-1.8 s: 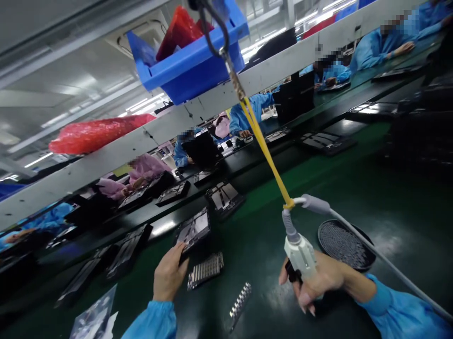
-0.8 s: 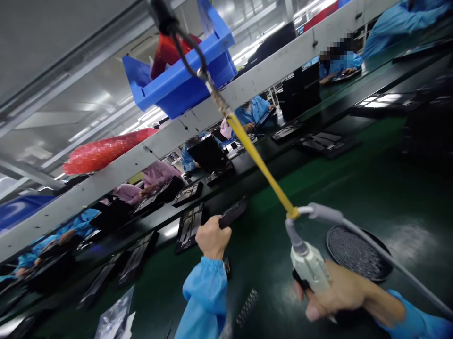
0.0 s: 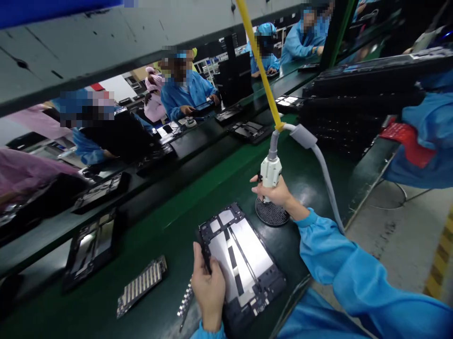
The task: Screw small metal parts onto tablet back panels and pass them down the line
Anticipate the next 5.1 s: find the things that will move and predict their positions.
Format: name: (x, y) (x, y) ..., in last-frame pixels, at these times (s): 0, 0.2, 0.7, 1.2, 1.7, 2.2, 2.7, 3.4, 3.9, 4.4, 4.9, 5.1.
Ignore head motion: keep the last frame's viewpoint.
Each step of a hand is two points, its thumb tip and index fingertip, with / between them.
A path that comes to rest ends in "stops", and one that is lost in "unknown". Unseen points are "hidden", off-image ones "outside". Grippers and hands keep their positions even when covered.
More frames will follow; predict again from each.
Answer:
white electric screwdriver: (270, 173) (265, 176) (262, 179) (238, 211) (200, 229) (199, 233) (199, 233) (260, 175) (258, 176) (209, 218) (201, 222) (199, 225)
black and silver tablet back panel: (241, 264) (246, 260) (247, 261) (247, 261) (247, 261) (247, 261) (247, 261) (254, 262) (253, 260) (252, 267) stops
left hand: (216, 255)/(197, 240) (218, 256)/(206, 244) (205, 276)/(202, 274) (216, 255)/(216, 257) (219, 253)/(214, 257) (217, 255)/(216, 254) (219, 252)/(215, 257) (224, 255)/(213, 256) (223, 254)/(213, 255) (229, 273)/(226, 258) stops
right hand: (251, 189)/(253, 183) (247, 193)/(249, 187) (247, 195)/(248, 187) (205, 251)/(202, 233) (185, 261)/(183, 251) (183, 267)/(185, 256) (179, 271)/(178, 254) (242, 193)/(246, 186) (241, 194)/(244, 187) (191, 251)/(193, 239) (182, 254)/(185, 241) (180, 260)/(184, 245)

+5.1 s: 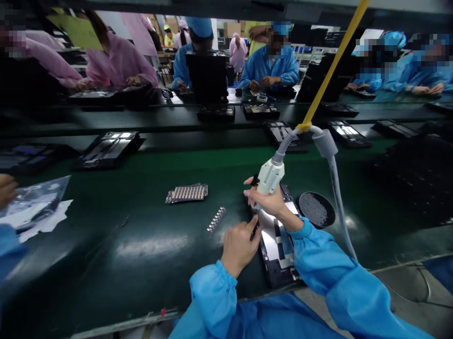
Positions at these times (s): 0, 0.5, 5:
white electric screwdriver: (270, 177) (268, 179) (365, 229)
black and silver tablet back panel: (275, 237) (275, 238) (258, 201)
left hand: (258, 229)/(256, 217) (258, 229)/(257, 217) (238, 235)/(241, 216)
right hand: (244, 191)/(247, 184) (243, 194)/(246, 188) (338, 255)/(309, 240)

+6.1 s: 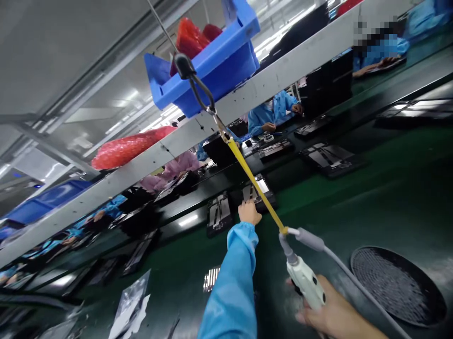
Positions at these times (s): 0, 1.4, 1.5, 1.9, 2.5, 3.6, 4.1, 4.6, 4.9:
white electric screwdriver: (306, 282) (424, 223) (420, 227) (400, 227) (388, 229) (390, 258) (366, 269) (341, 281) (326, 288)
black and silver tablet back panel: (259, 193) hidden hidden (317, 323) outside stops
narrow strip of small metal parts: hidden (269, 317) (269, 317) (269, 317) (269, 317) (246, 320) (252, 335) outside (237, 334)
right hand: (302, 316)/(293, 287) (365, 235)/(376, 230) (363, 237)/(368, 227) (354, 237)/(358, 226) (350, 241)/(356, 233) (343, 251)/(354, 242) unknown

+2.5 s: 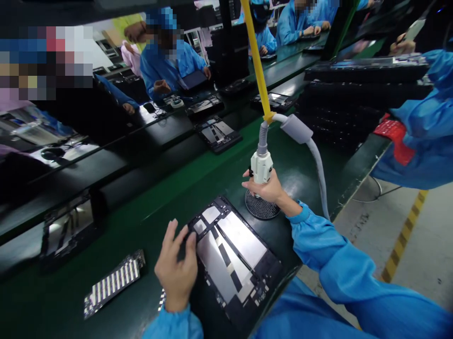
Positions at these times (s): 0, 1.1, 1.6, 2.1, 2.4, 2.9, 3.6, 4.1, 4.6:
white electric screwdriver: (261, 169) (259, 185) (245, 198) (229, 214) (216, 226) (191, 230) (178, 235) (175, 244) (270, 171)
narrow strip of small metal parts: (162, 299) (153, 307) (160, 316) outside (129, 336) (129, 336) (129, 336) (152, 310) (171, 291)
left hand: (195, 237)/(191, 225) (171, 305)/(165, 303) (172, 301)/(168, 300) (140, 324)/(149, 301) (194, 279)/(194, 277) (198, 258)/(201, 259) (200, 256)/(197, 255) (163, 299)/(160, 289) (172, 296)/(166, 289)
right hand: (242, 184)/(245, 178) (234, 192)/(242, 183) unknown

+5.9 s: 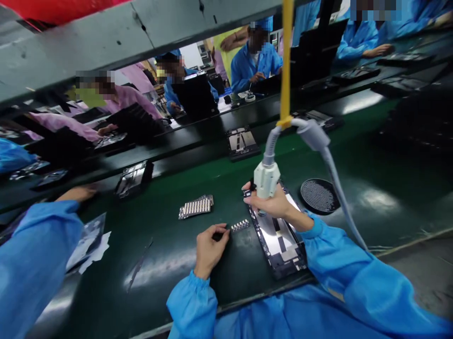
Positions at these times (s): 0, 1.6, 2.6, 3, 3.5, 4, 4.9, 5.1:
white electric screwdriver: (266, 180) (244, 187) (268, 222) (266, 212) (264, 202) (347, 165) (328, 165) (364, 160)
black and silver tablet back panel: (278, 234) (278, 234) (254, 150) (233, 151) stops
black and silver tablet back panel: (243, 143) (243, 143) (243, 143) (225, 145) hidden hidden (283, 221) (283, 221)
narrow strip of small metal parts: (239, 226) (226, 220) stops
left hand: (227, 231)/(228, 233) (244, 243)/(250, 234) (263, 159)/(259, 154) (213, 166)/(216, 159) unknown
right hand: (244, 200)/(245, 191) (229, 203)/(231, 198) (260, 242)/(274, 231) unknown

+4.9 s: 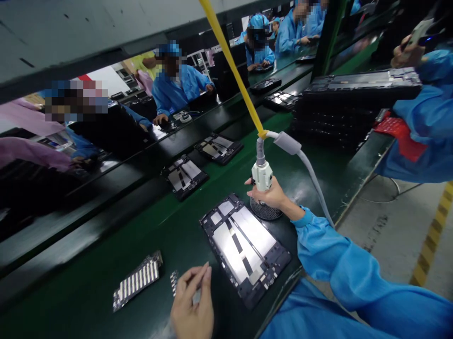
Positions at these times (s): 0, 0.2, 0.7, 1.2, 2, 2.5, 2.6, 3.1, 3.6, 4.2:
white electric screwdriver: (262, 177) (278, 172) (217, 210) (204, 208) (199, 216) (199, 217) (194, 222) (203, 212) (267, 168) (260, 174)
narrow strip of small metal parts: (174, 282) (174, 282) (174, 282) (174, 282) (174, 282) (174, 282) (174, 282) (170, 294) (192, 285) (195, 280)
left hand: (210, 272)/(208, 265) (214, 264)/(214, 265) (216, 243)/(218, 246) (216, 238)/(216, 240) (215, 237)/(212, 237) unknown
right hand: (248, 193)/(248, 185) (245, 197)/(244, 184) (190, 251)/(186, 233) (185, 241)/(182, 228) (184, 246)/(186, 235) (184, 249)/(184, 239) (183, 250)/(182, 240) (177, 250)/(181, 236) (244, 193)/(249, 186) (244, 192)/(243, 184)

